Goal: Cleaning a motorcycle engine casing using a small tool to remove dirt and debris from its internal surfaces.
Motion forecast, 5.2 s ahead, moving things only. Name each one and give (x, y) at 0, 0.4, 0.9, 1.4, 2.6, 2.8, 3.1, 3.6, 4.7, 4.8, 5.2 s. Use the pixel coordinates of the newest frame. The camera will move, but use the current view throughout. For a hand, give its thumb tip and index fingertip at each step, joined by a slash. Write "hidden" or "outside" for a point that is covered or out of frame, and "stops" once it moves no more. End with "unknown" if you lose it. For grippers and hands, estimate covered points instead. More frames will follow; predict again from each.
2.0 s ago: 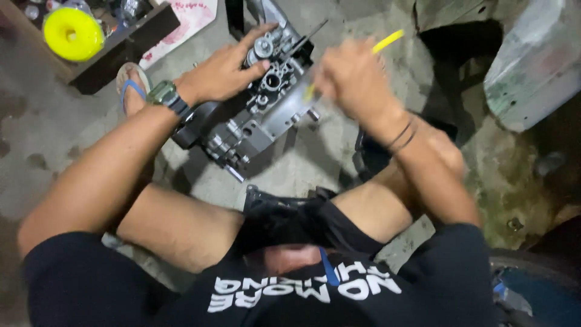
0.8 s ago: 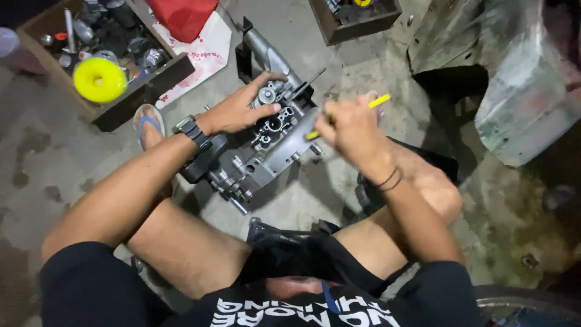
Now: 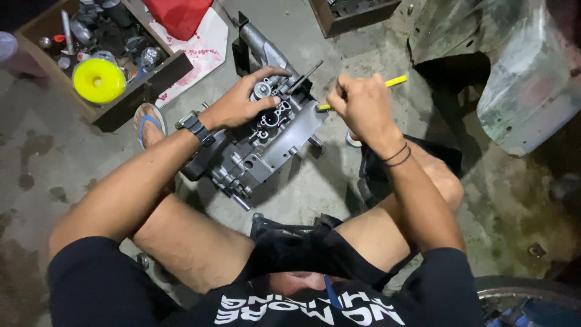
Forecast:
yellow-handled small brush: (361, 94) (348, 105) (355, 93) (342, 104) (351, 105) (356, 95) (355, 96) (354, 100) (357, 100) (345, 117) (357, 102)
left hand: (276, 103)/(287, 75) (276, 99)/(286, 79) (275, 98)/(286, 81) (275, 96)/(285, 78) (276, 100)/(282, 81) (274, 102)/(282, 84) (274, 101)/(282, 83) (277, 100)/(285, 83) (281, 102)/(283, 81) (277, 102)/(280, 82) (274, 103)/(276, 82)
right hand: (330, 91)/(345, 102) (316, 107)/(329, 113) (328, 89)/(341, 99) (314, 107)/(330, 113) (321, 108)/(336, 113) (330, 95)/(344, 103) (323, 100)/(336, 107) (325, 101)/(341, 110) (329, 101)/(345, 108) (315, 119)/(331, 127) (331, 103)/(345, 111)

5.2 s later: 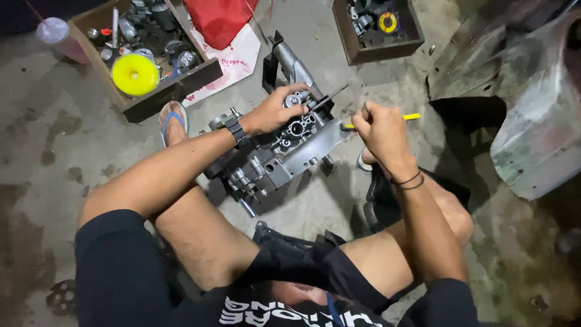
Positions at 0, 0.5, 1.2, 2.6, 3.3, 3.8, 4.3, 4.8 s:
yellow-handled small brush: (380, 122) (381, 123) (361, 125) (362, 131) (381, 118) (373, 128) (364, 134) (382, 117)
left hand: (302, 112)/(307, 93) (304, 113)/(315, 97) (302, 105)/(313, 95) (294, 84)/(316, 92) (300, 85)/(317, 94) (303, 93)/(318, 95) (299, 97)/(315, 95) (299, 95)/(315, 94)
right hand: (356, 120)/(368, 129) (358, 119)/(360, 126) (337, 123)/(343, 132) (336, 127)/(345, 135) (347, 120)/(359, 129) (342, 125)/(354, 134) (336, 132)/(347, 142) (356, 113)/(362, 121)

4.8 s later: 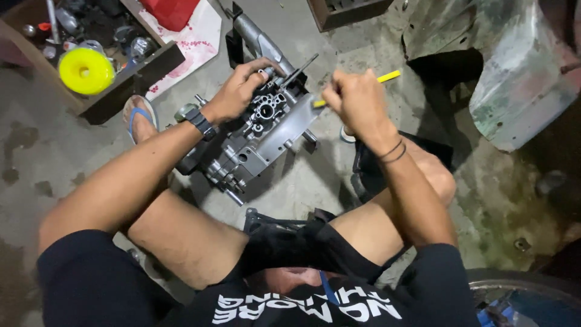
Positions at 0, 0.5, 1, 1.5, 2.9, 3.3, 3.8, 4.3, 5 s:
yellow-handled small brush: (355, 89) (351, 95) (336, 108) (357, 89) (358, 90) (348, 97) (352, 86) (317, 111) (331, 89)
right hand: (327, 88)/(335, 97) (322, 93)/(333, 102) (307, 109)/(320, 116) (328, 91)/(334, 93) (332, 88)/(338, 96) (309, 104)/(321, 101) (319, 84)/(328, 91) (287, 123)/(296, 125) (297, 104)/(306, 102)

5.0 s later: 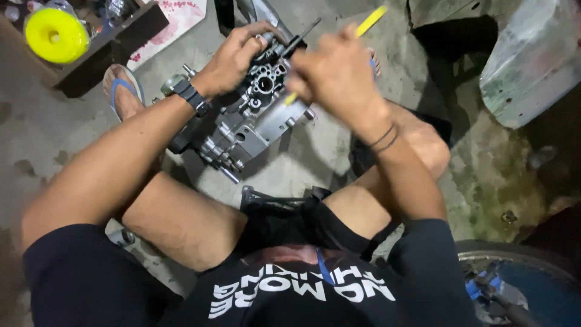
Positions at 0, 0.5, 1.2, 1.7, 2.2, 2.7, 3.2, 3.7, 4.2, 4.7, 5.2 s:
yellow-handled small brush: (335, 56) (327, 77) (364, 65) (336, 94) (361, 68) (335, 82) (359, 74) (350, 75) (332, 84) (358, 68) (347, 81)
left hand: (262, 43)/(282, 41) (261, 43)/(281, 41) (257, 45)/(279, 39) (257, 42)/(276, 44) (257, 41)/(277, 40) (258, 39)/(277, 36) (255, 37)/(271, 26) (253, 44)/(278, 39) (251, 42)/(275, 34) (253, 40)/(257, 14) (252, 69)/(230, 24)
right hand: (297, 74)/(307, 72) (292, 88)/(303, 85) (332, 60)/(341, 71) (304, 91)/(317, 99) (329, 59)/(341, 71) (300, 78)/(312, 84) (322, 64)/(337, 69) (307, 61)/(326, 74) (293, 79)/(309, 84) (321, 57)/(337, 62) (315, 66)/(327, 74)

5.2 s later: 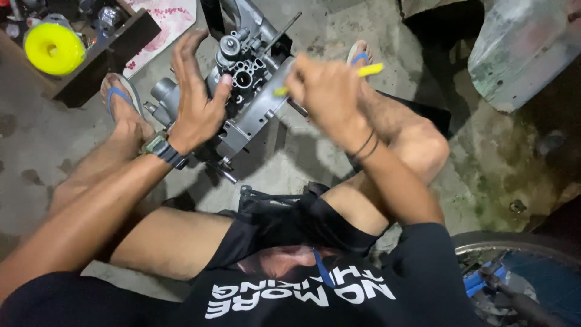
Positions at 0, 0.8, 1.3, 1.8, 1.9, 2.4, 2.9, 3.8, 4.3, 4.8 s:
yellow-handled small brush: (328, 80) (305, 54) (305, 62) (313, 141) (313, 156) (298, 160) (284, 147) (293, 159) (299, 157) (305, 147)
left hand: (228, 74)/(204, 31) (263, 132)/(241, 112) (263, 130)/(243, 111) (266, 139)/(237, 110) (264, 138)/(234, 109) (253, 134)/(240, 114) (253, 134)/(240, 115) (251, 132)/(240, 115) (251, 130)/(239, 113) (248, 126)/(236, 109)
right hand: (294, 67)/(307, 74) (271, 66)/(278, 69) (262, 78)/(273, 75) (283, 139)/(289, 129) (288, 152)/(290, 139) (277, 156)/(275, 147) (264, 136)/(262, 135) (276, 154)/(270, 145) (280, 153)/(276, 144) (284, 143)/(283, 139)

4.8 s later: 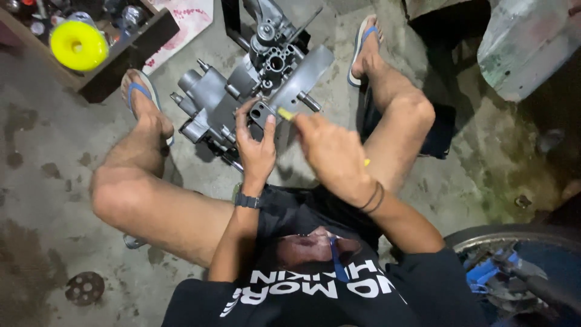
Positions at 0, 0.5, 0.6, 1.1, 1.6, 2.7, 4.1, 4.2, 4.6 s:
yellow-handled small brush: (323, 137) (328, 129) (323, 131) (330, 130) (332, 129) (325, 128) (318, 131) (329, 121) (325, 124)
left hand: (271, 115)/(260, 99) (266, 114)/(261, 100) (265, 114)/(258, 99) (268, 108)/(262, 102) (271, 105)/(265, 103) (285, 123)/(266, 97) (288, 110)/(274, 94) (290, 115)/(275, 95) (288, 115)/(275, 96)
right hand: (304, 133)/(303, 128) (311, 122)/(306, 119) (309, 124)/(308, 117) (313, 120)/(308, 116) (308, 125)/(312, 122) (312, 123)/(302, 122) (304, 129)/(291, 123) (314, 117)/(303, 108) (308, 120)/(300, 116)

